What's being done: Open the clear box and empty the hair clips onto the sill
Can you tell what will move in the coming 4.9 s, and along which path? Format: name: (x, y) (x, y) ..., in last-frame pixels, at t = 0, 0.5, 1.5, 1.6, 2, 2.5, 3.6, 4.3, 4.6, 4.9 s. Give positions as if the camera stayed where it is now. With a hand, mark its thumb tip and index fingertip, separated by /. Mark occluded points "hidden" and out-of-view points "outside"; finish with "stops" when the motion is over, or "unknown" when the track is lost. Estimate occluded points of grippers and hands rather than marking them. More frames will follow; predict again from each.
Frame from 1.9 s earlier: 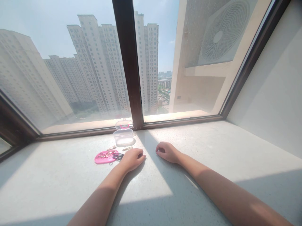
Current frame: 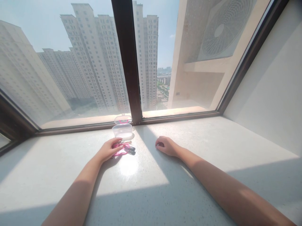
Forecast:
clear plastic box with hinged lid: (123, 128) (123, 128) (123, 128) (123, 128) (122, 129) (130, 134) (153, 134) stops
pink oval tray: (120, 150) (134, 154) (153, 171) (155, 172) (152, 171) (152, 171) (155, 173) (153, 166) (150, 162) (133, 150)
black snap hair clip: (130, 152) (143, 156) (162, 180) (164, 182) (175, 174) stops
black snap hair clip: (131, 148) (144, 152) (165, 175) (168, 178) (168, 178) (168, 178) (168, 178) (164, 163) stops
bunch of small hair ties: (122, 148) (137, 150) (154, 167) (155, 170) (151, 167) (151, 167) (156, 169) (155, 161) (153, 164) (152, 166)
slim beige hair clips: (127, 143) (133, 146) (153, 159) stops
left hand: (124, 147)/(123, 140) (136, 152)/(137, 144) (156, 162)/(157, 161) (158, 163)/(159, 163) (129, 137)/(127, 127) (128, 137)/(129, 137) (149, 177)/(145, 182) (149, 165)/(149, 167) (147, 155)/(145, 159) (130, 148)/(128, 152)
right hand: (158, 147)/(156, 147) (158, 147)/(156, 147) (157, 150)/(156, 149) (157, 150)/(156, 150) (155, 151)/(156, 151) (154, 148)/(153, 141) (157, 146)/(159, 126) (157, 138)/(163, 123) (158, 137)/(162, 123) (158, 138)/(160, 126)

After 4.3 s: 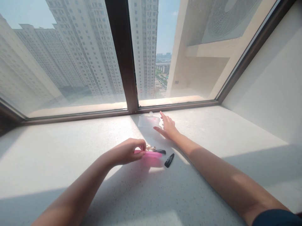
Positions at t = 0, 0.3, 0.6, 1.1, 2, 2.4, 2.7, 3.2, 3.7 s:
pink oval tray: (148, 154) (145, 151) (127, 139) (126, 147) (113, 150) (113, 150) (113, 150) hidden hidden
left hand: (144, 153)/(144, 155) (142, 143)/(140, 148) (125, 137)/(123, 141) (124, 154)/(119, 156) (138, 145)/(140, 148) (137, 148)/(142, 151) (140, 151)/(141, 151) (140, 151)/(138, 151) (139, 148)/(139, 148)
right hand: (153, 127)/(160, 112) (155, 126)/(159, 111) (154, 127)/(157, 115) (153, 136)/(151, 130) (151, 147)/(147, 142) (152, 145)/(148, 140) (152, 151)/(154, 148) (153, 156)/(155, 155) (152, 153)/(153, 151)

